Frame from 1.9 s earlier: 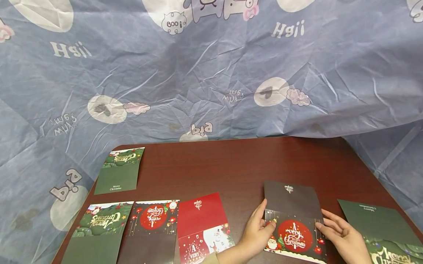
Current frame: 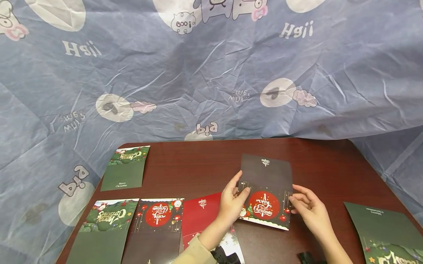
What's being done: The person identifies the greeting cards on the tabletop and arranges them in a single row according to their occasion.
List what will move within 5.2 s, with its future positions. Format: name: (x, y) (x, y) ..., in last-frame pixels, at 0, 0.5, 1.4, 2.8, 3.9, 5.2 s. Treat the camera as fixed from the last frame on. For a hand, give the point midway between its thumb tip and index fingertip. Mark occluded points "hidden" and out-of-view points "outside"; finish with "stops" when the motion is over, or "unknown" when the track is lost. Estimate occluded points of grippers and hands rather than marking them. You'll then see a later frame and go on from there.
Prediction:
black Christmas card with red circle: (265, 190) (256, 182) (234, 169) (205, 159) (185, 160) (171, 163)
left hand: (250, 181) (241, 174) (219, 162) (188, 156) (168, 160) (154, 166)
right hand: (296, 192) (286, 185) (263, 176) (232, 168) (212, 172) (198, 173)

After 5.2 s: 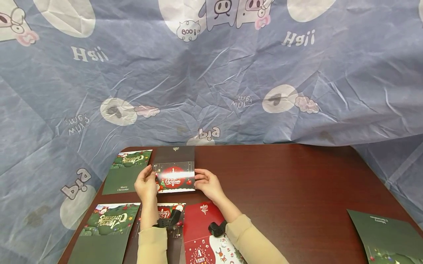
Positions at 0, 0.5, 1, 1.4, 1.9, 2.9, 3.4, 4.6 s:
left hand: (156, 169) (155, 170) (150, 172) (145, 173) (141, 172) (156, 168) (168, 169) (193, 194)
right hand: (200, 177) (195, 178) (192, 178) (193, 179) (191, 180) (197, 180) (205, 181) (231, 194)

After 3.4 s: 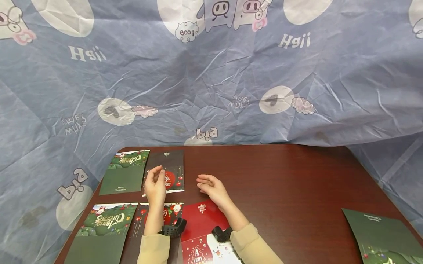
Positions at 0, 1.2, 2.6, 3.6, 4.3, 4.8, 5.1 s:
left hand: (166, 169) (191, 193) (188, 215) (186, 226) (186, 232) stops
right hand: (202, 181) (228, 194) (237, 217) (237, 224) (236, 226) (234, 228) (233, 229)

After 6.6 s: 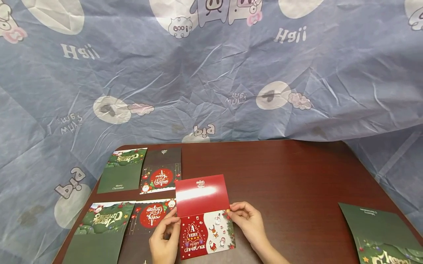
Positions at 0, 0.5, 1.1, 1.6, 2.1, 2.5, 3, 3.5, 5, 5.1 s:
red and white Christmas card: (204, 213) (203, 205) (206, 196) (204, 189) (205, 176) (206, 168) (207, 159) (206, 156) (204, 163) (204, 163)
left hand: (184, 220) (185, 213) (188, 204) (187, 197) (186, 185) (188, 178) (191, 167) (191, 164) (195, 169) (195, 170)
right hand: (234, 213) (234, 203) (236, 195) (235, 188) (235, 177) (237, 169) (237, 161) (234, 159) (229, 165) (228, 166)

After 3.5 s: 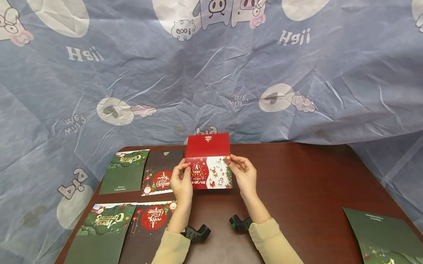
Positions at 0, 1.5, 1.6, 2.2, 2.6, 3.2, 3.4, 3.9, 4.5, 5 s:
left hand: (193, 166) (196, 171) (196, 172) (198, 170) (198, 171) (205, 176) (213, 179) (223, 182) (232, 187) (241, 192)
right hand: (236, 162) (231, 168) (230, 169) (229, 169) (230, 170) (233, 175) (234, 177) (237, 185) (252, 192) (267, 200)

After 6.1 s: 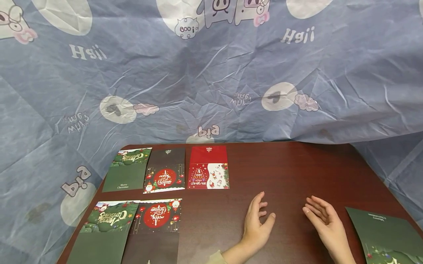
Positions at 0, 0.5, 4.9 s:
green Christmas card: (391, 246) (391, 246) (350, 233)
left hand: (274, 203) (292, 213) (330, 236)
right hand: (313, 202) (332, 207) unknown

